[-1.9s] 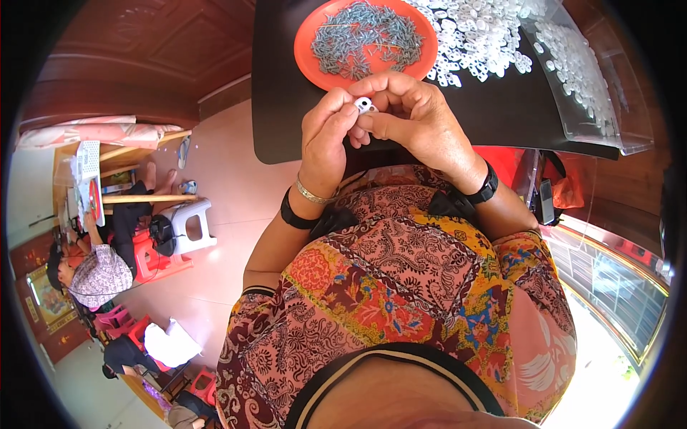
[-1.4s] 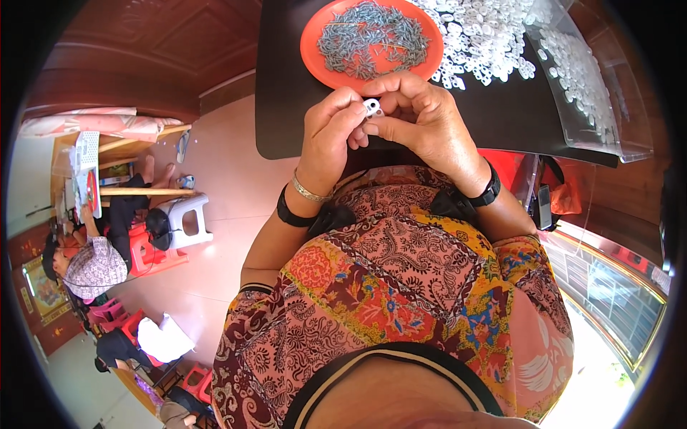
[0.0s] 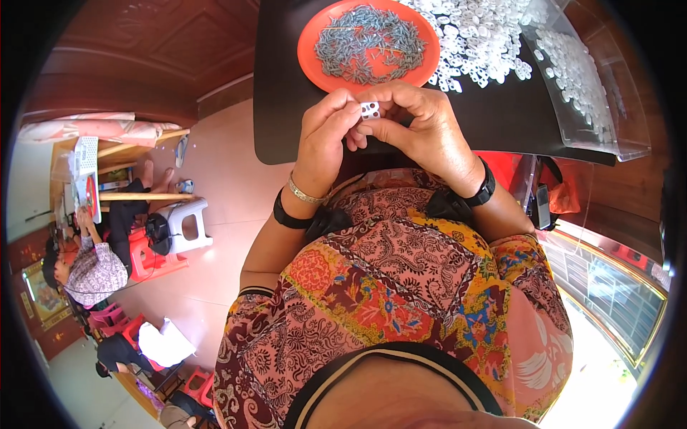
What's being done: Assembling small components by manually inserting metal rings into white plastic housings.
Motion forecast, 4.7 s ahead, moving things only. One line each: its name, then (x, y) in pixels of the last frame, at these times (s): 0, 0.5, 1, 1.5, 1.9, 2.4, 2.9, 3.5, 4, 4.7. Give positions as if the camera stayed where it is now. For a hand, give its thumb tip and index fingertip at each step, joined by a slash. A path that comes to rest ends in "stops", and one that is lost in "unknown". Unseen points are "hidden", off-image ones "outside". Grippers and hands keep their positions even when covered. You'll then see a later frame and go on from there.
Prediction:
white plastic housing: (370, 109) outside outside outside outside outside outside outside hidden hidden
left hand: (350, 106)/(363, 116) outside outside outside outside outside outside outside outside outside/(363, 6)
right hand: (369, 125)/(358, 104) outside outside outside outside outside outside unknown

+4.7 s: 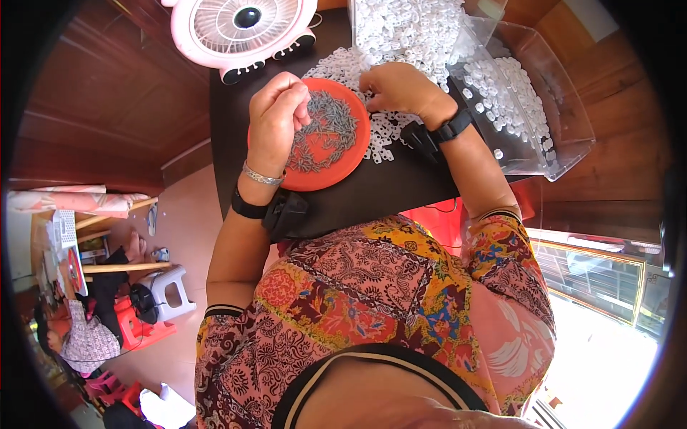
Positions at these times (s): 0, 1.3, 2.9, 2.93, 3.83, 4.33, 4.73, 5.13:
flat white plastic insert: hidden (330, 109) (290, 82) (292, 82) (313, 94) (337, 110) (323, 104) (335, 111)
left hand: (301, 85)/(307, 100) (324, 99)/(329, 110) (283, 84)/(292, 89) (284, 84)/(293, 89) (308, 94)/(314, 103) (331, 110)/(331, 114) (315, 101)/(320, 111) (327, 112)/(327, 115)
right hand: (370, 101)/(370, 91) (337, 104)/(335, 104) (323, 115)/(313, 114) (324, 115)/(314, 114) (329, 93)/(342, 111) (330, 96)/(333, 109) (330, 96)/(332, 108) (330, 96)/(339, 112)

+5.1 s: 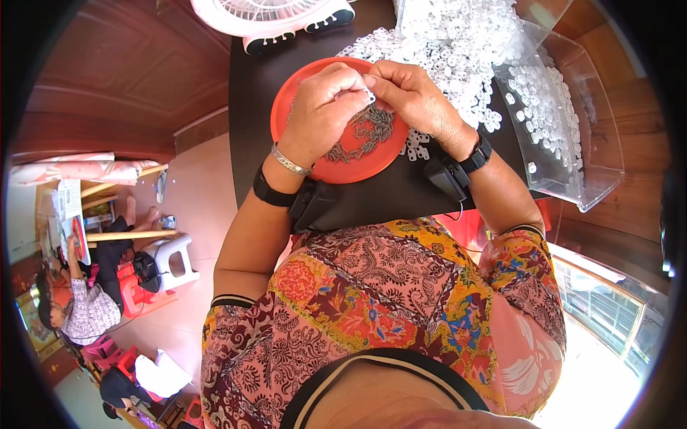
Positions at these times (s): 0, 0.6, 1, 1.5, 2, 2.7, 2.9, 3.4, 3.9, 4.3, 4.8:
flat white plastic insert: (369, 97) (353, 83) (359, 87) (360, 88) (361, 87) (362, 91) (364, 93) (361, 88) (358, 84) (362, 83) (357, 78)
left hand: (360, 96)/(359, 100) (349, 84)/(353, 92) (355, 87)/(357, 97) (357, 88)/(356, 95) (358, 89)/(357, 96) (360, 93)/(356, 104) (362, 96)/(359, 106) (357, 87)/(357, 97) (358, 87)/(359, 97) (360, 86)/(360, 97) (354, 79)/(354, 90)
right hand: (366, 79)/(373, 98) (371, 79)/(371, 84) (368, 87)/(368, 88) (375, 80)/(376, 83) (373, 84)/(376, 83) (370, 88)/(374, 88) (370, 89)/(374, 89) (369, 80)/(370, 85) (368, 84)/(367, 89) (372, 78)/(370, 87) (443, 74)/(443, 68)

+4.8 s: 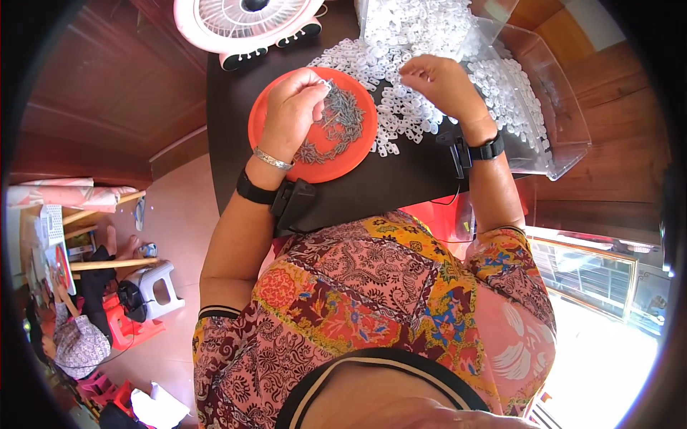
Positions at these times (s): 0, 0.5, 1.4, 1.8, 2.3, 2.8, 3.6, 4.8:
white plastic housing: hidden hidden (329, 76) (329, 77) (329, 70) (329, 70) (330, 71) (339, 65)
right hand: (405, 75)/(405, 70) (400, 90)/(401, 84) (339, 77)/(337, 74) (340, 74)/(334, 70) (340, 69)/(334, 65) (339, 68)/(334, 65) (341, 68)/(333, 64) (349, 65)/(342, 61)

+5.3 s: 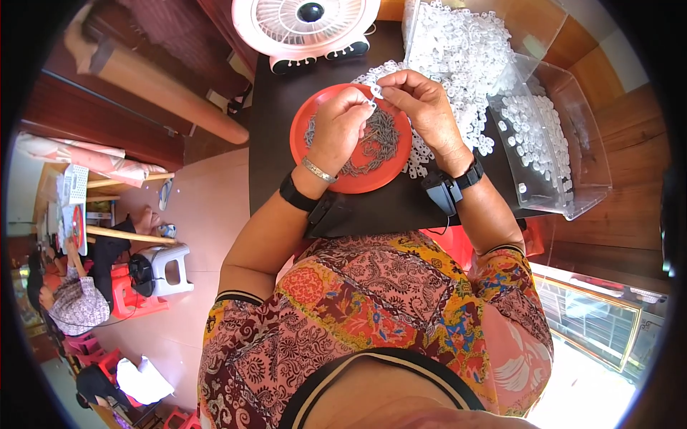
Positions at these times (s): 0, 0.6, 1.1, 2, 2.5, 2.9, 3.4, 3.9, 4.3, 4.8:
white plastic housing: (377, 91) (376, 92) (370, 98) (369, 101) (373, 106) (392, 91) (422, 68) hidden hidden hidden
left hand: (370, 105)/(369, 115) (370, 107)/(369, 116) (368, 106)/(370, 114) (364, 99)/(371, 108) (362, 101)/(372, 112) (357, 100)/(367, 117) (358, 97)/(367, 112) (362, 93)/(369, 108) stops
right hand: (387, 91)/(378, 84) (386, 92)/(378, 89) (379, 101)/(373, 94) (370, 115)/(368, 98) (369, 116)/(367, 103) (368, 112)/(367, 107) (421, 75)/(432, 57) (465, 96)/(464, 86) (430, 107)/(427, 107) (425, 107)/(425, 106)

